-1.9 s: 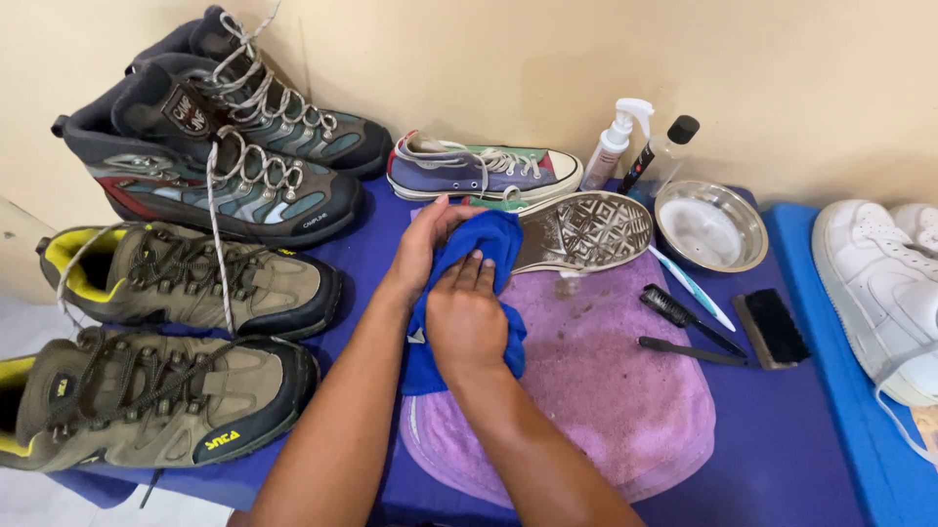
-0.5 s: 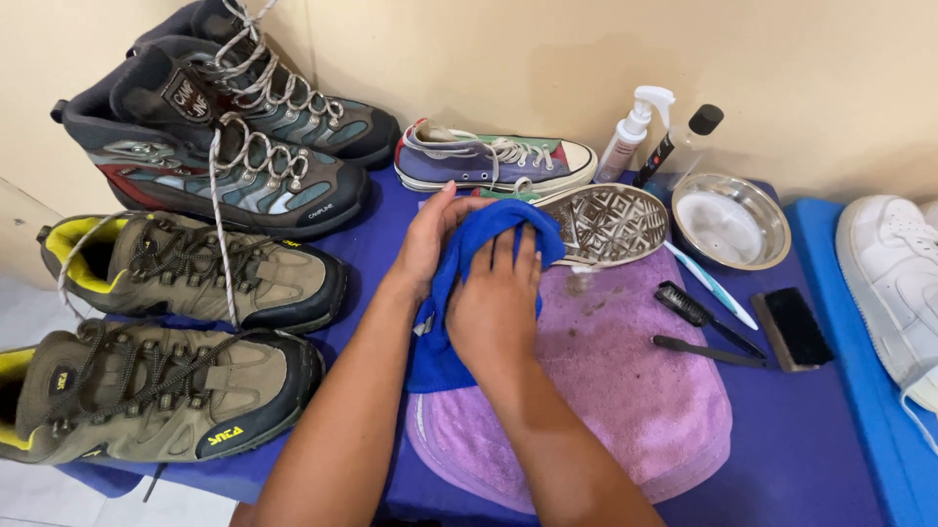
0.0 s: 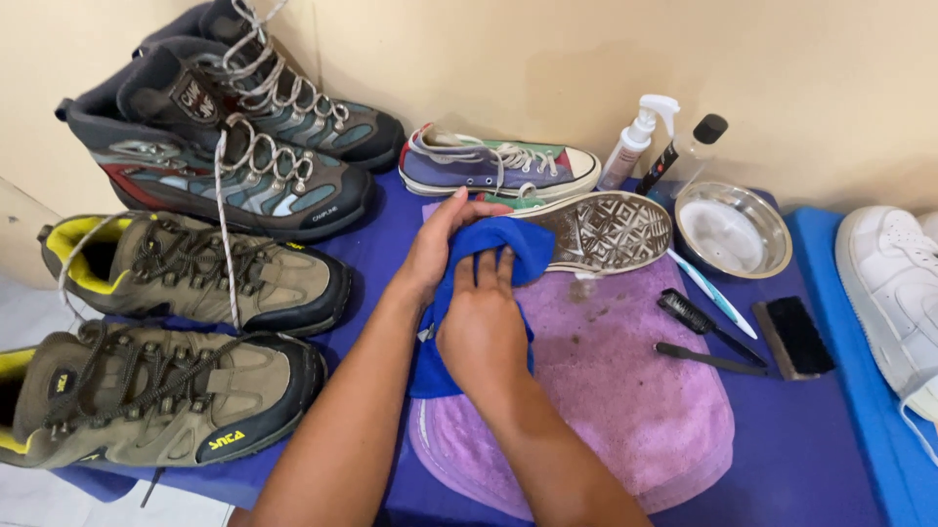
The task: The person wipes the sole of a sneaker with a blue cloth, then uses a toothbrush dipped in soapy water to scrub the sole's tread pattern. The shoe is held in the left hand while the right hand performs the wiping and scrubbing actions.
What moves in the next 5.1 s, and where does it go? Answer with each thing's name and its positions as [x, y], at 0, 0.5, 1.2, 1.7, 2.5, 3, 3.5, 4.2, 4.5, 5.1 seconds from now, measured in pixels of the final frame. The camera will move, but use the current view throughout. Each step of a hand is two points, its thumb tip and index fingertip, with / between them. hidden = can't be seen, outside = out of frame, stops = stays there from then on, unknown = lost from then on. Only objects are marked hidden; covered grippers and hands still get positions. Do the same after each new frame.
multicolored canvas sneaker with brown sole: [572, 234] [616, 235] [608, 234] [572, 233] [590, 232] [592, 233] [569, 233] [566, 235] [573, 235] [564, 236]
blue cloth: [447, 285] [478, 301] [479, 292] [459, 285] [469, 292] [469, 293] [459, 291] [457, 291] [453, 292] [450, 303]
left hand: [462, 189]/[509, 204] [459, 188]/[511, 207] [468, 193]/[510, 205] [474, 192]/[506, 203] [475, 189]/[512, 201] [482, 190]/[517, 203] [478, 192]/[510, 204] [470, 188]/[495, 199] [477, 188]/[505, 203] [462, 183]/[494, 202]
right hand: [462, 306]/[466, 254] [514, 255]/[567, 215] [498, 266]/[548, 236] [480, 270]/[499, 231] [475, 267]/[526, 219] [475, 268]/[531, 226] [475, 277]/[478, 250] [485, 280]/[488, 231] [466, 259]/[528, 215] [464, 279]/[479, 234]

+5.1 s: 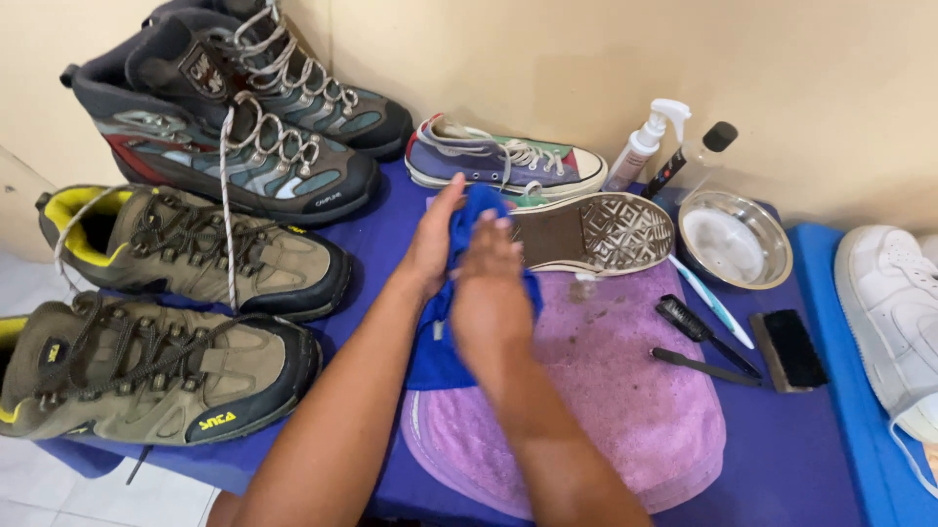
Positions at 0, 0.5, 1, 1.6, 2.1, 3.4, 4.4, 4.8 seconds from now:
multicolored canvas sneaker with brown sole: [564, 234] [565, 235] [565, 237] [566, 234] [574, 233] [585, 174] [636, 186] [626, 169]
blue cloth: [446, 296] [461, 247] [462, 310] [835, 458] [748, 401] [713, 284] [620, 270] [634, 226]
left hand: [465, 175]/[496, 197] [456, 171]/[504, 199] [458, 180]/[510, 207] [516, 286]/[524, 196] [536, 281]/[539, 202] [537, 244]/[513, 192] [565, 274]/[536, 195] [558, 263]/[529, 188]
right hand: [461, 272]/[479, 228] [461, 278]/[474, 242] [502, 283]/[505, 267] [880, 427]/[896, 404] [836, 409]/[831, 363] [805, 286]/[813, 237] [681, 248]/[711, 204] [600, 250]/[624, 210]

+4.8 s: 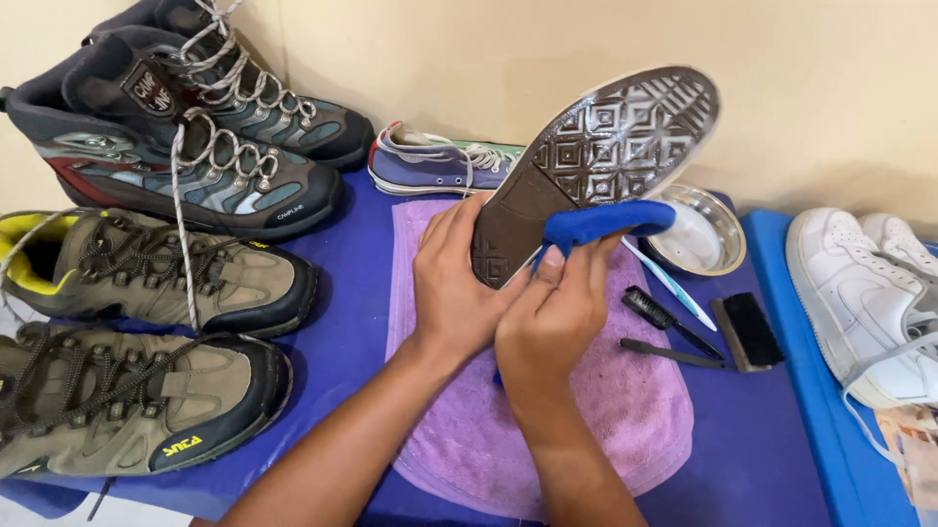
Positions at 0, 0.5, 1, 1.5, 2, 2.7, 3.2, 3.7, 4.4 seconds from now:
multicolored canvas sneaker with brown sole: [583, 170] [546, 161] [561, 182] [560, 154] [556, 161] [574, 211] [542, 206] [516, 216] [542, 204]
blue cloth: [594, 225] [575, 305] [651, 297] [557, 204] [706, 354] [645, 280] [639, 264] [629, 228] [583, 223]
left hand: [525, 265]/[492, 193] [509, 243]/[468, 185] [522, 253]/[514, 214] [520, 259]/[509, 218] [507, 245]/[470, 173] [508, 242]/[511, 197] [506, 249]/[510, 198] [509, 251]/[505, 195] [510, 249]/[502, 193]
right hand: [563, 250]/[583, 210] [615, 349]/[605, 337] [723, 301]/[711, 254] [544, 258]/[568, 203] [564, 269]/[565, 245] [706, 249]/[709, 248] [561, 253]/[581, 196] [542, 262]/[545, 207] [582, 245]/[619, 182]

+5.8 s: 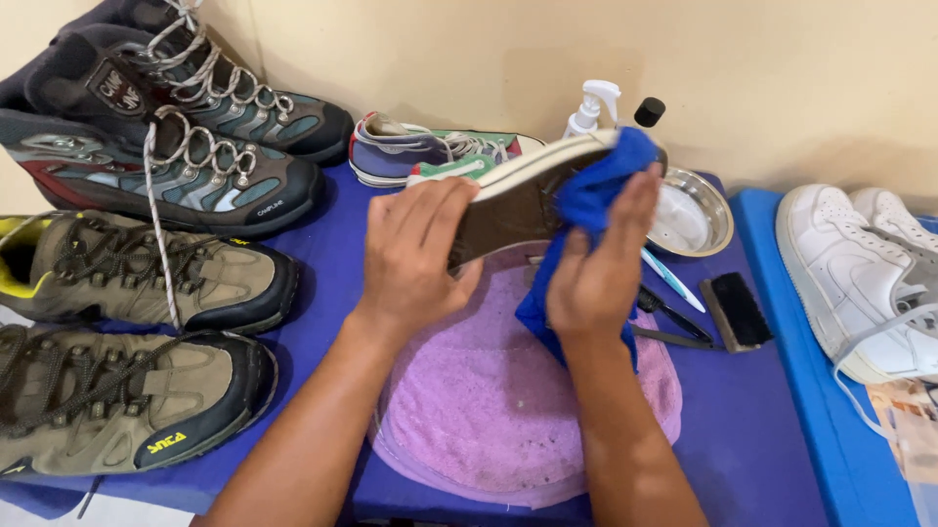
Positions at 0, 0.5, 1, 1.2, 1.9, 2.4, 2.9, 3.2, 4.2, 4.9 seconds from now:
multicolored canvas sneaker with brown sole: [531, 196] [503, 208] [528, 210] [526, 208] [538, 211] [539, 209] [500, 204] [545, 204] [552, 196] [542, 191]
blue cloth: [583, 212] [555, 212] [589, 207] [579, 213] [591, 204] [575, 254] [542, 228] [592, 234] [634, 287] [580, 234]
left hand: [481, 239]/[477, 185] [475, 245]/[476, 188] [474, 247]/[475, 188] [477, 244]/[474, 187] [489, 250]/[495, 196] [488, 250]/[490, 196] [495, 249]/[493, 192] [494, 247]/[490, 190] [494, 248]/[479, 188] [488, 242]/[476, 184]
right hand: [587, 232]/[637, 173] [546, 241]/[579, 177] [597, 223]/[636, 175] [586, 233]/[620, 175] [592, 225]/[634, 178] [620, 221]/[653, 175] [551, 245]/[564, 186] [605, 236]/[645, 186] [752, 265]/[761, 218] [563, 250]/[594, 202]

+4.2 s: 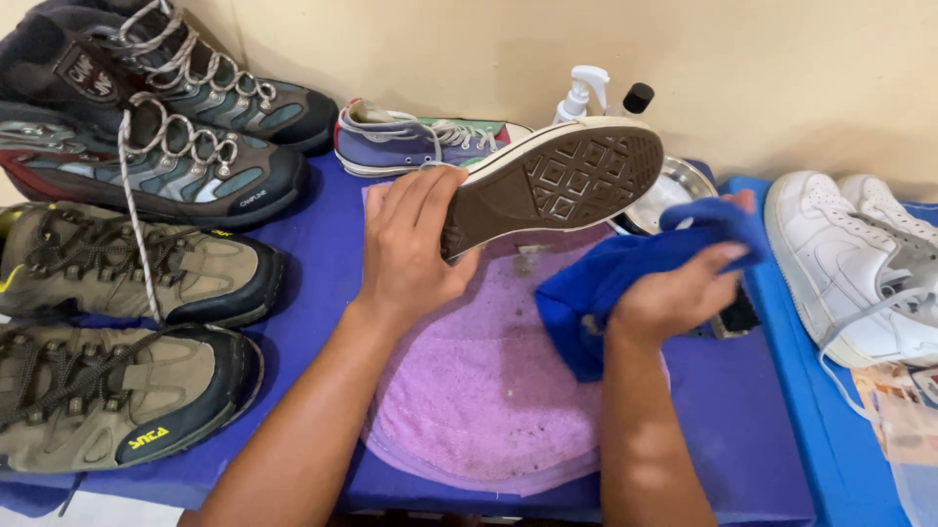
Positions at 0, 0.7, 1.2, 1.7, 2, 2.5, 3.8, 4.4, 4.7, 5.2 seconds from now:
multicolored canvas sneaker with brown sole: [539, 183] [528, 178] [517, 179] [507, 184] [533, 190] [509, 174] [514, 173] [546, 161] [523, 180] [540, 191]
blue cloth: [623, 275] [568, 222] [559, 219] [544, 224] [579, 253] [547, 229] [534, 224] [533, 234] [539, 233] [576, 248]
left hand: [481, 237]/[465, 175] [475, 231]/[461, 171] [473, 234]/[461, 172] [478, 237]/[471, 178] [480, 237]/[473, 180] [466, 231]/[451, 172] [474, 233]/[461, 174] [491, 245]/[483, 184] [487, 247]/[484, 187] [481, 238]/[479, 180]
right hand: [740, 251]/[750, 204] [551, 239]/[582, 189] [545, 231]/[564, 188] [532, 238]/[549, 192] [617, 221]/[640, 174] [552, 242]/[558, 201] [532, 244]/[539, 204] [528, 247]/[533, 206] [539, 248]/[547, 202] [607, 222]/[642, 175]

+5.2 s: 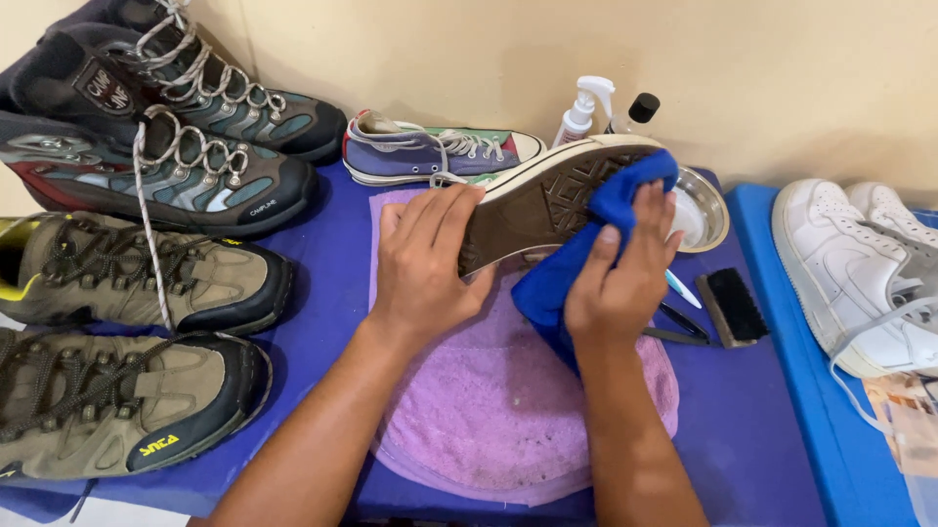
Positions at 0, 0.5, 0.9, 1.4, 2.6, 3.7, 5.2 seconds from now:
multicolored canvas sneaker with brown sole: [545, 201] [518, 182] [527, 175] [529, 185] [532, 179] [526, 203] [528, 183]
blue cloth: [580, 256] [538, 230] [544, 228] [564, 225] [570, 245] [553, 235] [549, 252]
left hand: [487, 246]/[485, 190] [474, 239]/[461, 181] [476, 238]/[453, 177] [482, 236]/[467, 182] [480, 234]/[461, 178] [492, 251]/[489, 194] [474, 238]/[460, 181]
right hand: [611, 230]/[646, 183] [539, 243]/[553, 196] [544, 252]/[555, 202] [567, 239]/[579, 194] [585, 232]/[597, 192] [562, 231]/[561, 199] [563, 236]/[566, 214]

